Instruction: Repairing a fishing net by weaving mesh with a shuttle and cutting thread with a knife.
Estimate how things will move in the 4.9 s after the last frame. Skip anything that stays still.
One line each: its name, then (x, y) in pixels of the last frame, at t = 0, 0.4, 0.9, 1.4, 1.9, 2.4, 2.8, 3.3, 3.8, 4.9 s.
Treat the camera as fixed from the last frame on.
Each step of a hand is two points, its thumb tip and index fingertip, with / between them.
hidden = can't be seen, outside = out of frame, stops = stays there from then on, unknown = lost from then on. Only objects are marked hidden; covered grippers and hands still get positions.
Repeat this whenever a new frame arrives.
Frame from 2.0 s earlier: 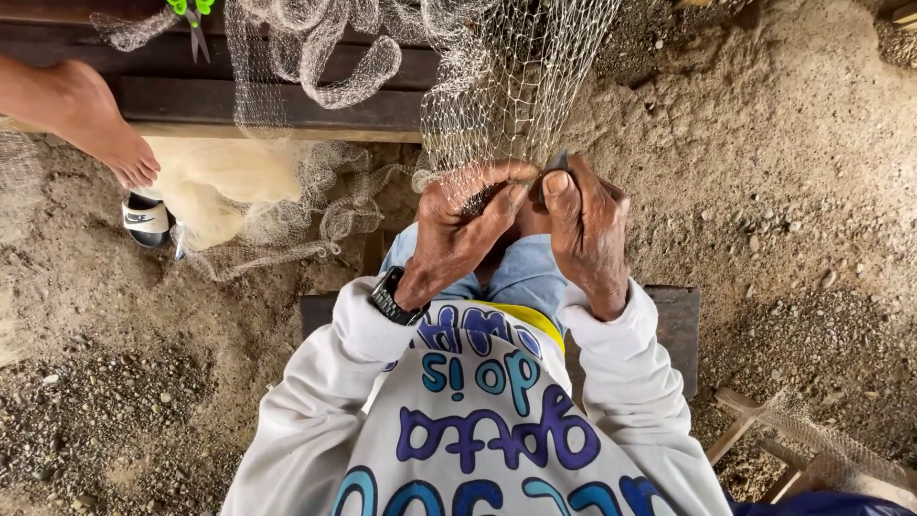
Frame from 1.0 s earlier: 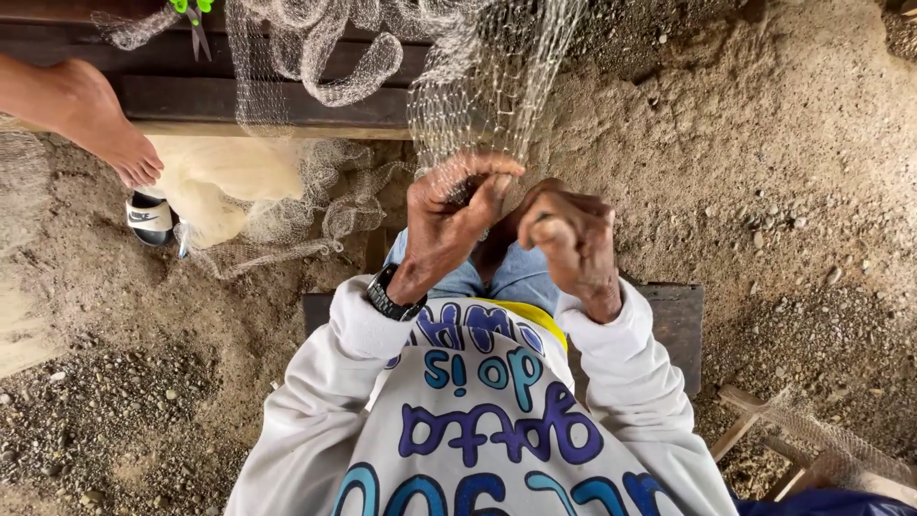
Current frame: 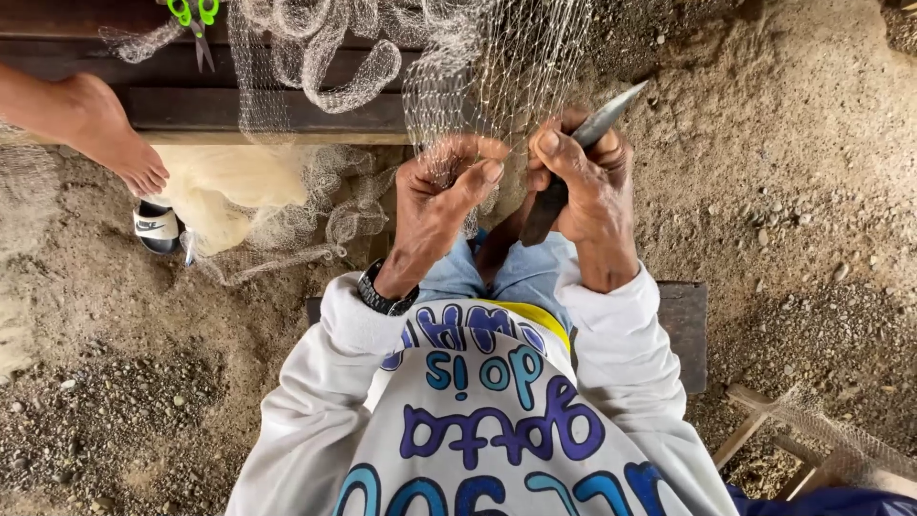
white mesh fishing net: (484, 89) (492, 86) (486, 88) (501, 83) (502, 85) (502, 84) (507, 88) (509, 90) (504, 91) (514, 93)
black-handled knife: (573, 155) (578, 161) (579, 163) (571, 172) (555, 158) (552, 160) (552, 162) (552, 167) (573, 179) (561, 177)
left hand: (473, 170)/(479, 157) (498, 160)/(507, 122) (511, 162)/(514, 120) (521, 163)/(527, 125) (528, 174)/(533, 138) (531, 164)/(537, 135) (544, 178)/(539, 146) (546, 182)/(542, 149) (550, 175)/(543, 156) (557, 189)/(549, 162)
right hand: (544, 133)/(549, 140) (540, 143)/(544, 154) (583, 138)/(546, 138) (570, 176)/(550, 172) (544, 169)/(546, 166) (555, 160)/(541, 177) (561, 164)/(544, 180) (564, 170)/(548, 189) (578, 192)/(569, 168) (582, 176)/(557, 180)

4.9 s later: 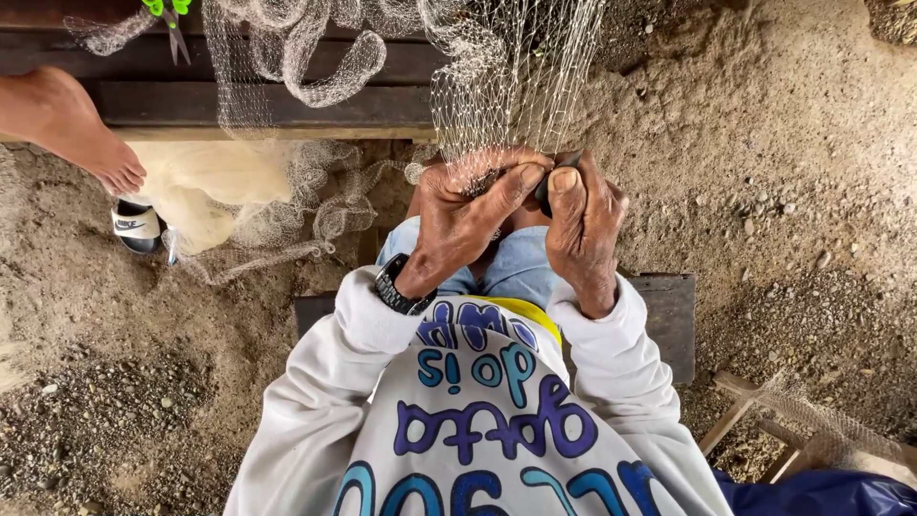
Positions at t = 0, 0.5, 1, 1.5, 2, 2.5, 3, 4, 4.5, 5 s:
white mesh fishing net: (504, 89) (506, 90) (499, 89) (509, 81) (520, 73) (521, 79) (519, 78) (511, 84) (752, 133) (792, 140)
black-handled knife: (553, 175) (553, 178) (581, 172) (581, 185) (576, 195) (591, 187) (580, 166) (551, 185) (759, 262) (773, 266)
left hand: (549, 188)/(541, 160) (547, 191)/(543, 159) (481, 169)/(484, 156) (473, 152)/(492, 162) (506, 136)/(526, 156) (551, 156)/(551, 162) (560, 172)/(558, 150) (550, 161)/(558, 169) (731, 229)/(749, 236) (742, 230)/(766, 223)
right hand: (574, 174)/(549, 177) (575, 175)/(547, 186) (612, 143)/(565, 133) (571, 139)/(575, 153) (567, 149)/(580, 162) (550, 194)/(576, 165) (576, 175)/(560, 170) (573, 183)/(559, 195) (787, 240)/(793, 206) (798, 224)/(794, 229)

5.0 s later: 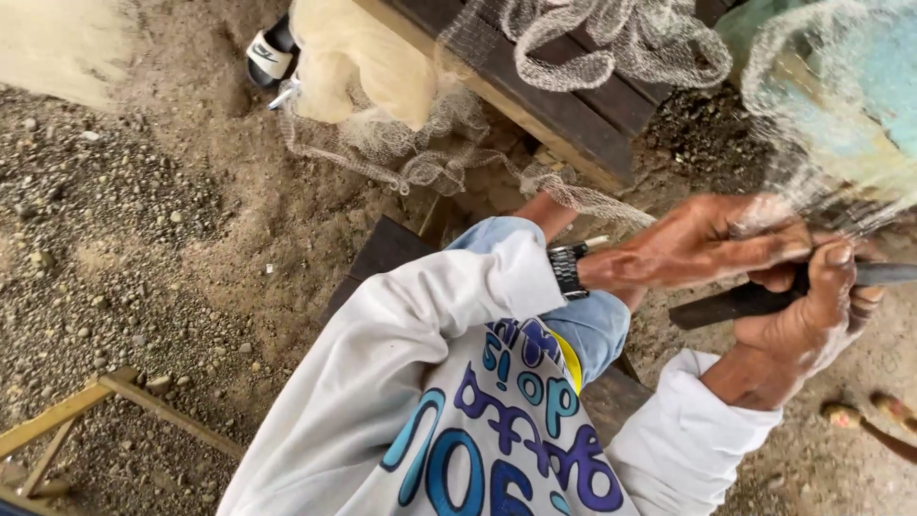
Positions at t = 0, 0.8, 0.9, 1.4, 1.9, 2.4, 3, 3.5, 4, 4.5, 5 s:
white mesh fishing net: (817, 172) (546, 85) (547, 85) (547, 88) (548, 88) (558, 86) (540, 90) (547, 82) (550, 88) (558, 85) (550, 91)
black-handled knife: (791, 290) (632, 184) (631, 184) (618, 179) (627, 184) (630, 186) (620, 183) (624, 175) (628, 186) (624, 181) (615, 182)
left hand: (768, 251)/(789, 248) (529, 165)/(557, 166) (526, 167)/(556, 166) (557, 165)/(556, 154) (566, 157)/(567, 152) (579, 150)/(580, 152) (564, 161)/(566, 163) (556, 159)/(559, 162) (580, 160)/(577, 152) (569, 156)/(574, 165) (565, 160)/(558, 177)
right hand: (817, 251)/(812, 256) (626, 146)/(616, 152) (625, 145)/(618, 149) (588, 160)/(577, 147) (594, 156)/(589, 154) (592, 156)/(589, 159) (606, 140)/(589, 146) (597, 144)/(590, 144) (586, 160)/(583, 162) (583, 158)/(581, 157) (612, 143)/(583, 137)

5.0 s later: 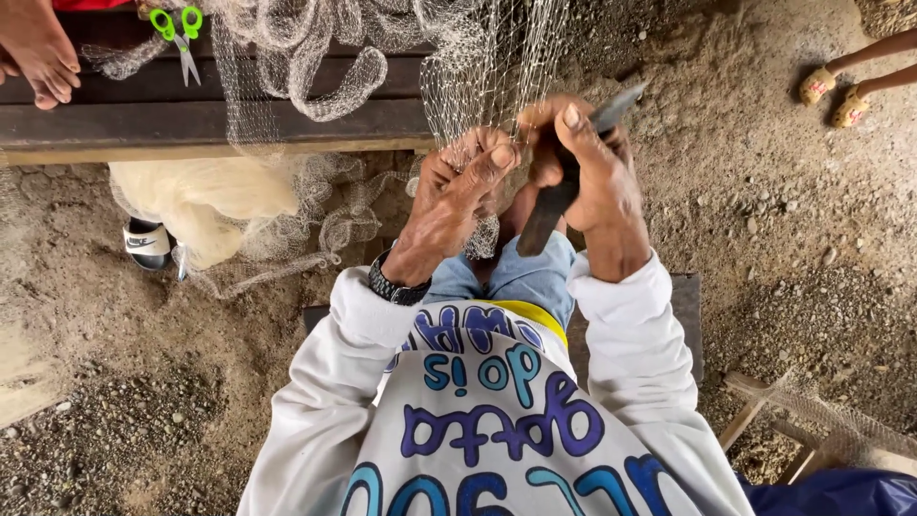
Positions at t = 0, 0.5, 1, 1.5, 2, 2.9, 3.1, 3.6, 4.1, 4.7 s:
white mesh fishing net: (484, 83) (504, 88) (510, 83) (514, 82) (516, 91) (494, 87) (493, 84) (492, 86) (463, 93) (450, 94)
black-handled knife: (573, 165) (594, 190) (593, 183) (584, 184) (596, 197) (583, 183) (589, 176) (597, 185) (578, 178) (593, 182)
left hand: (508, 151)/(509, 168) (535, 158)/(531, 149) (543, 144)/(545, 147) (531, 155)/(496, 130) (527, 171)/(522, 166) (523, 152)/(516, 168) (520, 149)/(521, 162) (480, 136)/(504, 149) (486, 154)/(508, 159) (469, 153)/(494, 159)
right hand: (564, 126)/(536, 123) (558, 168)/(553, 163) (549, 156)/(551, 156) (558, 146)/(553, 146) (568, 172)/(568, 166) (562, 146)/(551, 138) (546, 153)/(544, 143) (568, 150)/(571, 148) (562, 133)/(546, 134) (580, 145)/(568, 148)

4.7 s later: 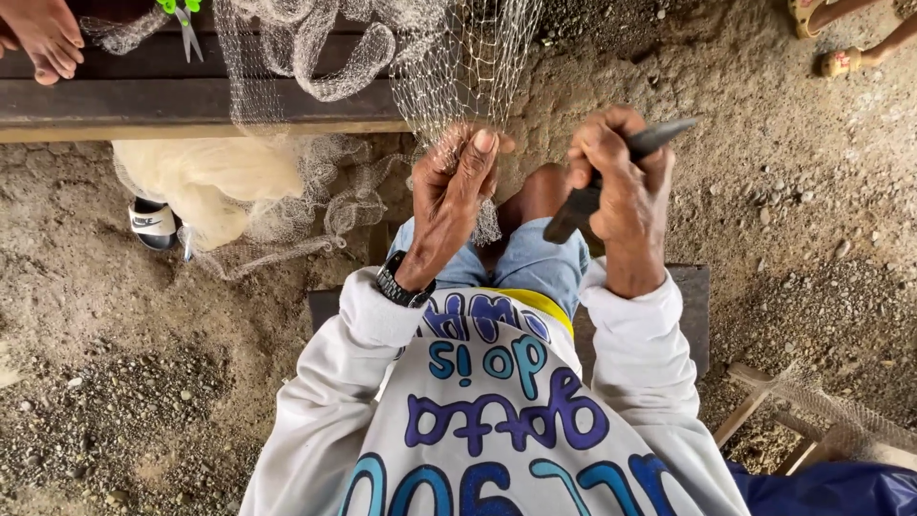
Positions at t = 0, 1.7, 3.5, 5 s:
white mesh fishing net: (461, 77) (410, 98) (413, 107) (406, 109)
black-handled knife: (609, 172) (623, 340) (538, 236) (531, 214)
left hand: (481, 140)/(507, 147) (458, 150)/(465, 134) (440, 195)/(460, 181) (454, 197)/(472, 179)
right hand: (597, 133)/(584, 135) (640, 302)/(630, 309) (562, 174)/(530, 185) (562, 164)/(512, 179)

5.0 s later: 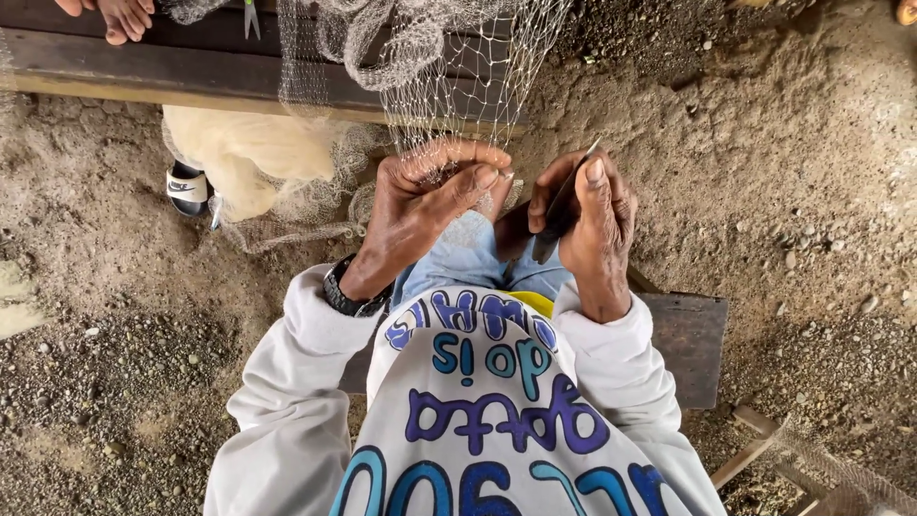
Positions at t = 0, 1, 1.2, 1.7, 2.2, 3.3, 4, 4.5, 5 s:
white mesh fishing net: (456, 86) (470, 93) (472, 94) (491, 84) (548, 113) (584, 125) (473, 84) (490, 42) (508, 36)
black-handled knife: (563, 204) (545, 206) (542, 213) (606, 251) (686, 202) (603, 351) stops
wooden netting shuttle: hidden hidden hidden hidden hidden hidden (659, 186) (645, 66) (631, 110)
left hand: (490, 177)/(509, 163) (513, 189)/(520, 187) (516, 190)/(519, 195) (534, 173)/(544, 173) (591, 188)/(598, 188) (632, 213)/(640, 211) (498, 188)/(513, 166) (477, 146)/(497, 143) (473, 106)/(494, 112)
right hand: (598, 163)/(545, 174) (560, 168)/(520, 204) (535, 174)/(513, 217) (611, 207)/(583, 257) (724, 169)/(668, 179) (529, 207)/(527, 209) (623, 184)/(612, 195) (598, 57)/(583, 63) (578, 96)/(580, 99)

